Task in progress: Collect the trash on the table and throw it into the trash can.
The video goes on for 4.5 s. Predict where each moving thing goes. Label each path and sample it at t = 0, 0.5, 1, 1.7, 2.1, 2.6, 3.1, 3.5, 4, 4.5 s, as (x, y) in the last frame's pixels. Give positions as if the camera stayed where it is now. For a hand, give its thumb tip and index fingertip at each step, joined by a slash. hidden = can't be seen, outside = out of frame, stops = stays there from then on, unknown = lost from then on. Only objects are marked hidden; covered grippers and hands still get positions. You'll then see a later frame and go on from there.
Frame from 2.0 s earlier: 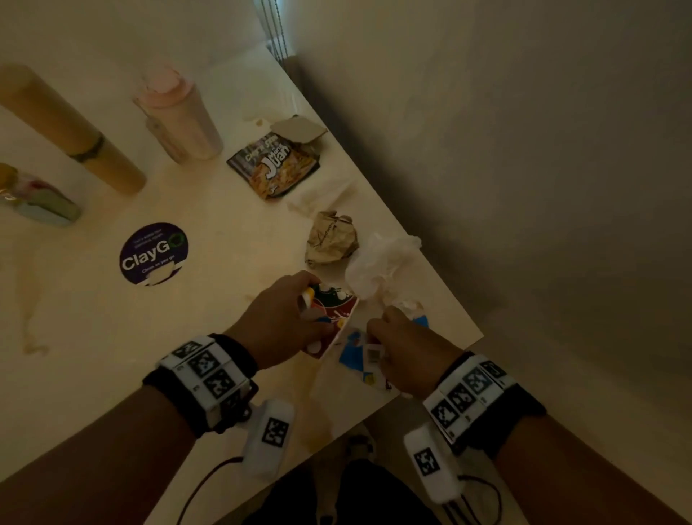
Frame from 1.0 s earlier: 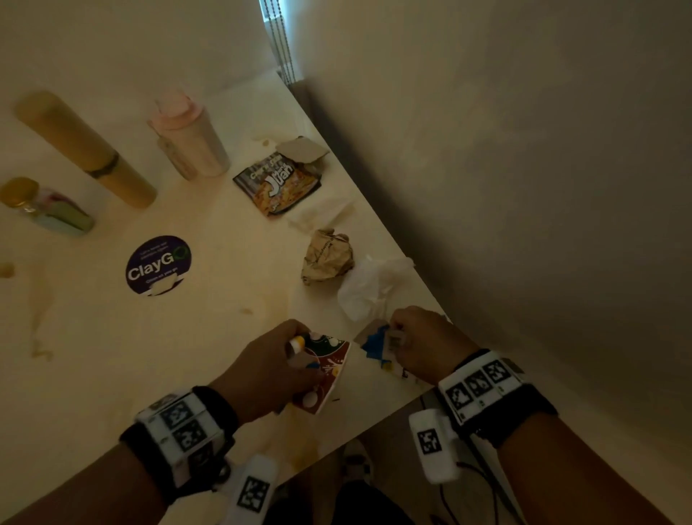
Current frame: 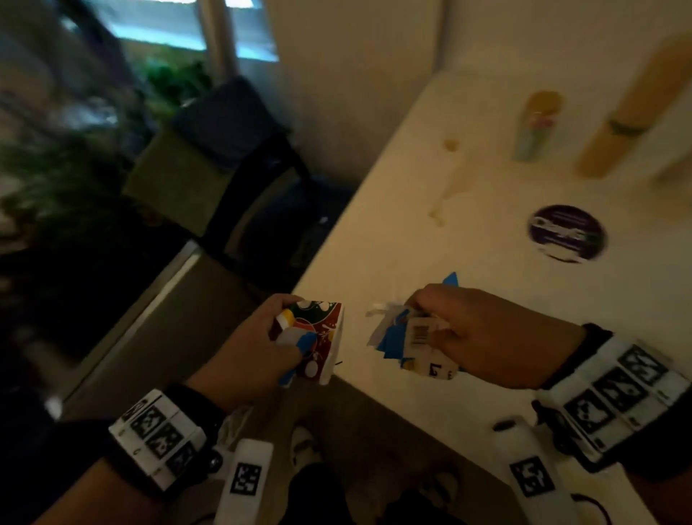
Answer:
red printed paper cup: (314, 339) (149, 407) (208, 407) (208, 407) (197, 408) hidden hidden hidden hidden hidden
blue and white torn carton: (419, 342) (194, 395) (231, 391) hidden hidden hidden hidden hidden hidden hidden
small crumpled white tissue: (383, 311) (179, 386) hidden hidden hidden hidden hidden hidden hidden hidden
left hand: (306, 345)/(314, 306) (156, 416)/(148, 397) (213, 425)/(211, 402) (228, 424)/(216, 404) unknown
right hand: (429, 329)/(409, 320) (204, 381)/(192, 381) (233, 388)/(236, 386) (228, 404)/(229, 402) unknown

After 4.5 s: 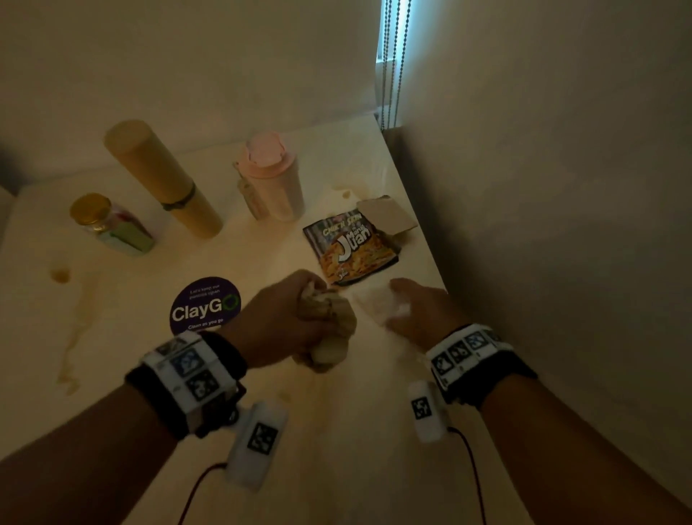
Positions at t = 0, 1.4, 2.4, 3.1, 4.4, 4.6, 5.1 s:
crumpled white plastic bag: hidden hidden (492, 340) outside hidden hidden hidden
crumpled brown paper: (327, 325) (371, 368) (383, 296) outside hidden hidden hidden
flat white napkin: (378, 303) (359, 243) (427, 333) outside hidden hidden hidden
Mang Juan snack bag: (350, 247) (372, 300) (377, 345) outside outside outside outside
brown cardboard piece: (387, 214) (376, 209) (459, 299) outside hidden hidden hidden
left hand: (334, 324)/(328, 292) (385, 349)/(382, 308) (383, 321)/(368, 299) outside outside outside outside
right hand: (384, 322)/(391, 283) (365, 234)/(394, 212) (459, 313)/(471, 312) outside outside outside outside

